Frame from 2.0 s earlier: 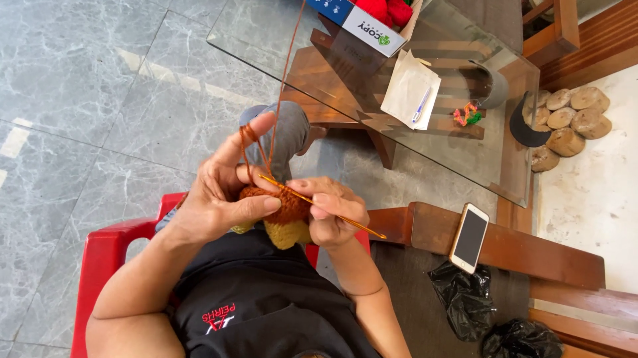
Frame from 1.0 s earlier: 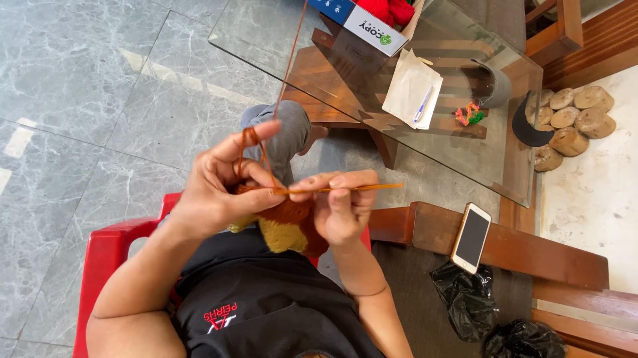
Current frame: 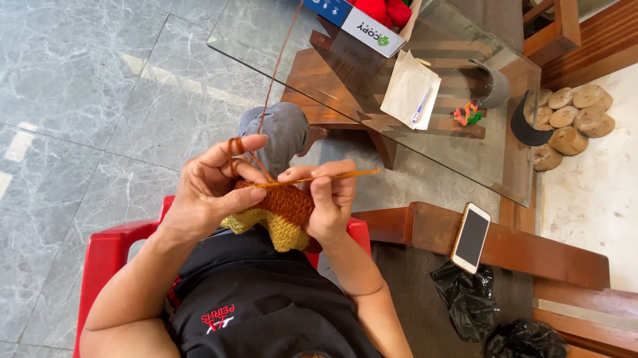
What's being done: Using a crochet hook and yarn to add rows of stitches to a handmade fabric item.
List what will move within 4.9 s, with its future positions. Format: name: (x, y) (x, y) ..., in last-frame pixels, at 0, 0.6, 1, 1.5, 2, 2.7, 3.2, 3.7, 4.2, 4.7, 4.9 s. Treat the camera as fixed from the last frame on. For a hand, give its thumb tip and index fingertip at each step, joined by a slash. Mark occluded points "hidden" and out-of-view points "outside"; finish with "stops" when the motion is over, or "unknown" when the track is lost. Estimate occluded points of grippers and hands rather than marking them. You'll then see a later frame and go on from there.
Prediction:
orange-gold crochet hook: (317, 178) (295, 223) (323, 214) (320, 190) (320, 193) (294, 193) (322, 192) (310, 198) (339, 197) (335, 202) (333, 205)
rust and yellow crochet piece: (277, 213) (259, 201) (270, 209) (280, 212) (274, 216) (270, 210) (280, 211) (275, 208) (273, 219) (275, 223) (274, 226)
left hand: (268, 197)/(262, 138) (264, 177)/(242, 126) (260, 190)/(250, 145) (274, 201)/(272, 160) (223, 249)/(246, 154) (271, 190)/(260, 122) (280, 203)/(268, 141) (274, 195)/(266, 135) (257, 201)/(265, 166) (268, 205)/(271, 164) (261, 205)/(272, 171)
right hand: (322, 178)/(319, 176) (287, 215)/(276, 209) (314, 216)/(316, 209) (322, 188)/(322, 187) (326, 191)/(327, 187) (297, 192)/(292, 195) (327, 195)/(323, 191) (303, 201)/(305, 195) (338, 200)/(334, 194) (333, 205)/(330, 198) (332, 210)/(330, 200)

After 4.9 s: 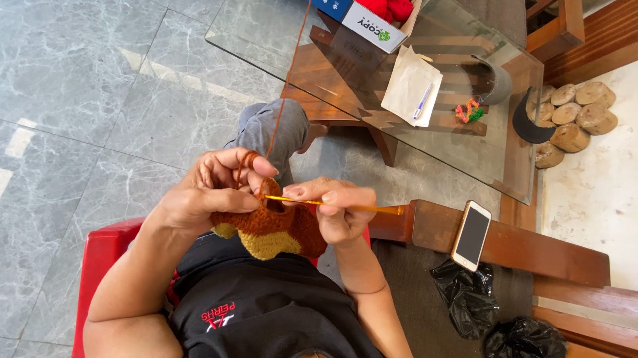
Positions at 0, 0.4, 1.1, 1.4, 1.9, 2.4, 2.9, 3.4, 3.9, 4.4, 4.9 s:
orange-gold crochet hook: (333, 204) (308, 177) (329, 177) (334, 168) (307, 217) (312, 165) (329, 178) (320, 168) (331, 166) (281, 192) (333, 200)
rust and yellow crochet piece: (273, 225) (278, 211) (266, 211) (281, 207) (247, 198) (262, 207) (262, 212) (265, 216) (265, 217) (256, 213) (258, 216)
left hand: (260, 204)/(272, 169) (283, 190)/(276, 147) (227, 185)/(218, 215) (281, 200)/(239, 106) (266, 211)/(273, 207) (260, 186)/(246, 120) (259, 186)/(244, 124) (278, 196)/(260, 126) (271, 198)/(267, 137) (271, 185)/(253, 120) (266, 187)/(259, 136)
right hand: (332, 209)/(330, 199) (310, 174)/(310, 175) (333, 168)/(331, 173) (337, 167)/(333, 169) (304, 223)/(303, 225) (315, 167)/(312, 164) (332, 181)/(327, 175) (326, 167)/(321, 164) (332, 167)/(328, 165) (270, 189)/(276, 194) (334, 206)/(329, 201)

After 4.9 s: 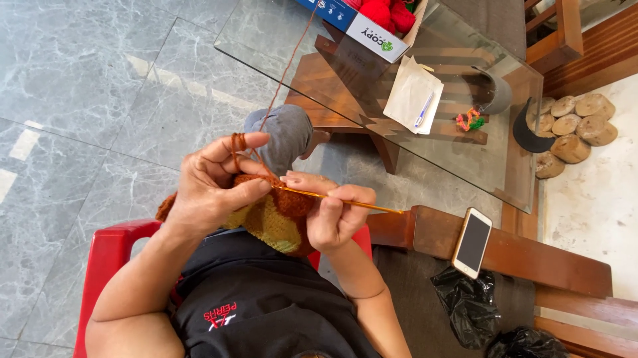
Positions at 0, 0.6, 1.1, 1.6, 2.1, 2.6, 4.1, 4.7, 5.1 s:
orange-gold crochet hook: (337, 199) (320, 203) (323, 190) (331, 189) (338, 199) (305, 195) (336, 182) (334, 210) (320, 191)
left hand: (271, 187)/(266, 137) (280, 197)/(273, 141) (286, 201)/(282, 166) (265, 160)/(257, 148) (290, 201)/(264, 124) (278, 195)/(274, 125) (240, 148)/(241, 139) (285, 196)/(252, 113) (278, 196)/(274, 125)
right hand: (337, 205)/(332, 200) (314, 209)/(312, 200) (323, 190)/(322, 186) (337, 187)/(334, 188) (339, 199)/(344, 198) (303, 194)/(302, 194) (339, 181)/(336, 180) (321, 206)/(314, 210) (318, 191)/(312, 201)

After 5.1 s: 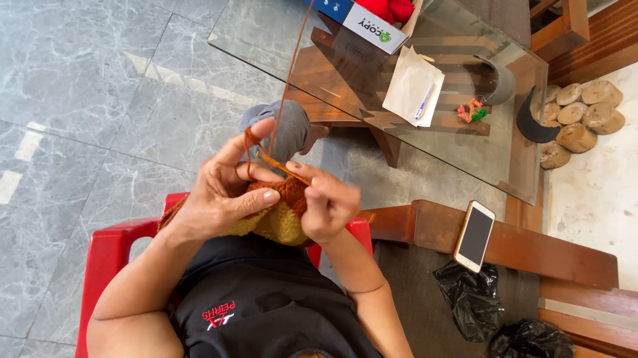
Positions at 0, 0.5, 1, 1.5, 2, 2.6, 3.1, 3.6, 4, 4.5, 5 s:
orange-gold crochet hook: (316, 188) (335, 184) (286, 199) (319, 197) (330, 190) (327, 207) (309, 194) (295, 196) (340, 189) (315, 178) (336, 183)
rust and yellow crochet piece: (269, 213) (270, 213) (259, 213) (265, 217) (263, 217) (269, 212) (262, 211) (260, 213) (267, 214) (270, 213) (255, 211)
left hand: (273, 194)/(268, 122) (275, 193)/(266, 140) (272, 199)/(266, 142) (281, 201)/(275, 171) (265, 156)/(250, 144) (292, 193)/(246, 116) (270, 194)/(255, 113) (271, 196)/(254, 116) (265, 193)/(266, 150) (287, 213)/(282, 143) (237, 149)/(234, 157)
right hand: (314, 188)/(309, 198) (335, 186)/(331, 183) (276, 202)/(282, 201) (315, 199)/(316, 196) (334, 187)/(331, 188) (323, 207)/(316, 209) (308, 195)/(313, 192) (298, 207)/(292, 199) (343, 193)/(336, 191) (317, 175)/(312, 176) (345, 176)/(341, 179)

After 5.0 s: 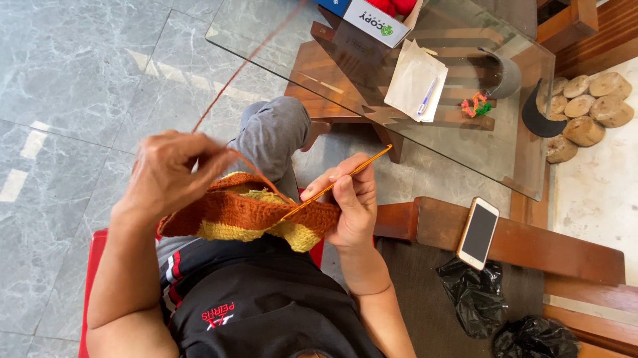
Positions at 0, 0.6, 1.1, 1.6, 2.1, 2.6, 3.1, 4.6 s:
orange-gold crochet hook: (335, 183) (331, 190) (333, 191) (289, 205) (334, 207) (311, 192) (313, 181) (319, 174)
rust and yellow crochet piece: (253, 213) (260, 217) (271, 213) (257, 215) (261, 223) (263, 217) (268, 218) (268, 213)
left hand: (234, 150)/(231, 158) (255, 166)/(212, 181) (289, 203)/(217, 107) (283, 202)/(244, 110) (256, 209)/(263, 125) (282, 196)/(266, 132) (274, 202)/(263, 129) (264, 195)/(258, 126)
right hand: (344, 176)/(340, 180) (337, 185)/(333, 185) (332, 193)/(337, 188) (283, 204)/(292, 206) (330, 206)/(333, 203) (310, 194)/(314, 191) (317, 183)/(312, 177) (325, 176)/(322, 172)

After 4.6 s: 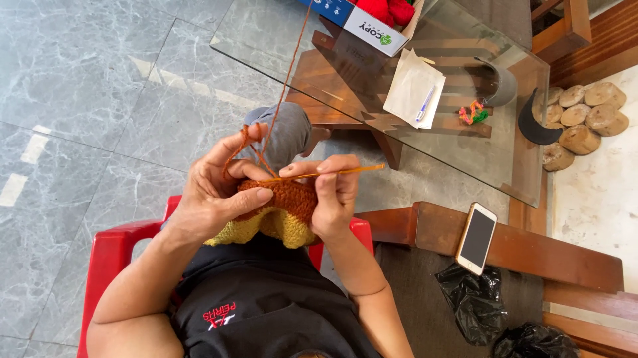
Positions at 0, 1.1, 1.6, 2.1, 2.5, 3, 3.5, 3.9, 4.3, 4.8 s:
orange-gold crochet hook: (321, 174) (307, 201) (319, 183) (337, 182) (348, 184) (339, 194) (336, 188) (297, 198) (342, 198) (309, 192)
rust and yellow crochet piece: (271, 212) (258, 210) (272, 212) (262, 213) (263, 213) (264, 216) (284, 210) (266, 213) (267, 218) (263, 212)
left hand: (268, 194)/(262, 127) (264, 192)/(248, 133) (280, 203)/(272, 167) (233, 212)/(231, 226) (236, 157)/(224, 151) (253, 179)/(223, 192) (291, 197)/(227, 110) (283, 198)/(226, 112) (265, 203)/(248, 113) (284, 188)/(248, 117)
right hand: (327, 176)/(324, 172) (303, 205)/(301, 205) (322, 181)/(321, 179) (345, 177)/(342, 179) (355, 179)/(349, 178) (346, 187)/(339, 189) (340, 191)/(344, 184) (301, 202)/(300, 202) (346, 200)/(345, 192) (303, 188)/(302, 187)

